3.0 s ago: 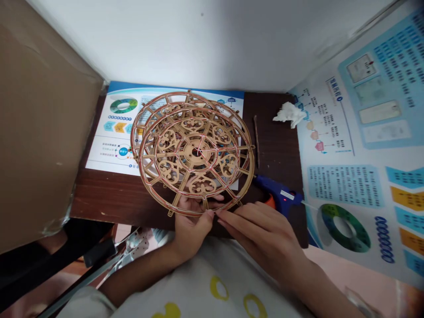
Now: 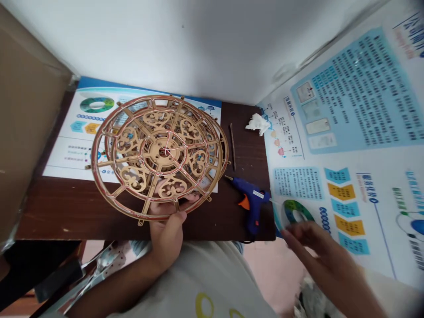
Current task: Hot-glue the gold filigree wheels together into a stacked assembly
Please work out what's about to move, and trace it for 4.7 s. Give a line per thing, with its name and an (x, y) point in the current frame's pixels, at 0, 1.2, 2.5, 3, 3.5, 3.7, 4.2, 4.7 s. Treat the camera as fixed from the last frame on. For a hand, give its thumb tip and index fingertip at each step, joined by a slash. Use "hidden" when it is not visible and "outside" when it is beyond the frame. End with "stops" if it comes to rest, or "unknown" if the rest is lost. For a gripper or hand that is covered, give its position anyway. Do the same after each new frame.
gold filigree wheel with red lines: (164, 152) (159, 150) (159, 149) (159, 148) stops
blue hot glue gun: (253, 198) (243, 231) (235, 231) (234, 229) (234, 227) (233, 228) (234, 226) (236, 220)
left hand: (189, 209)/(172, 179) (188, 205)/(189, 195) (188, 204)/(189, 196) (189, 203)/(194, 200) (188, 203)/(196, 201) (189, 203)/(195, 198) (188, 203)/(189, 198) (187, 202)/(188, 196)

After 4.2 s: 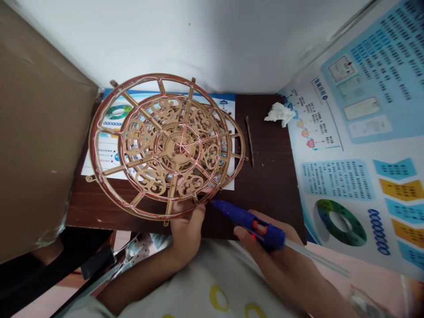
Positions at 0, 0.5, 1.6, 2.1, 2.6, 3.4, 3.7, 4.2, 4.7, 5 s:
gold filigree wheel with red lines: (172, 146) (171, 146) (171, 145) (174, 148) (173, 150) (184, 153) (184, 153) stops
blue hot glue gun: (252, 225) (254, 219) (257, 216) (270, 221) (273, 210) (278, 192) stops
left hand: (203, 200)/(204, 195) (203, 200)/(203, 194) (202, 200)/(203, 193) (204, 201)/(209, 197) (204, 200)/(205, 191) (203, 205)/(195, 178) (203, 205)/(195, 178) (204, 205)/(195, 178) (205, 204)/(194, 179) (205, 206)/(193, 181)
right hand: (236, 226)/(246, 243) (238, 220)/(249, 241) (244, 225)/(247, 214) (261, 221)/(248, 233) unknown

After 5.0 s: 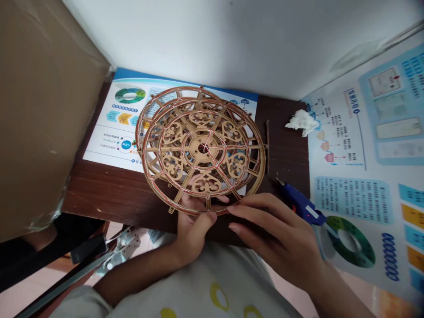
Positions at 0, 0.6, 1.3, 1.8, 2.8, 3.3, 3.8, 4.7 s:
gold filigree wheel with red lines: (203, 151) (200, 150) (201, 150) (202, 149) (199, 149) (197, 150) (196, 149) (196, 144)
left hand: (217, 211)/(206, 182) (215, 211)/(201, 180) (217, 213)/(201, 178) (219, 210)/(209, 186) (217, 209)/(201, 182) (215, 211)/(202, 182) (214, 211)/(202, 181) (219, 212)/(225, 219)
right hand: (235, 221)/(228, 213) (255, 252)/(274, 273) (245, 210)/(252, 212) (225, 212)/(222, 219) unknown

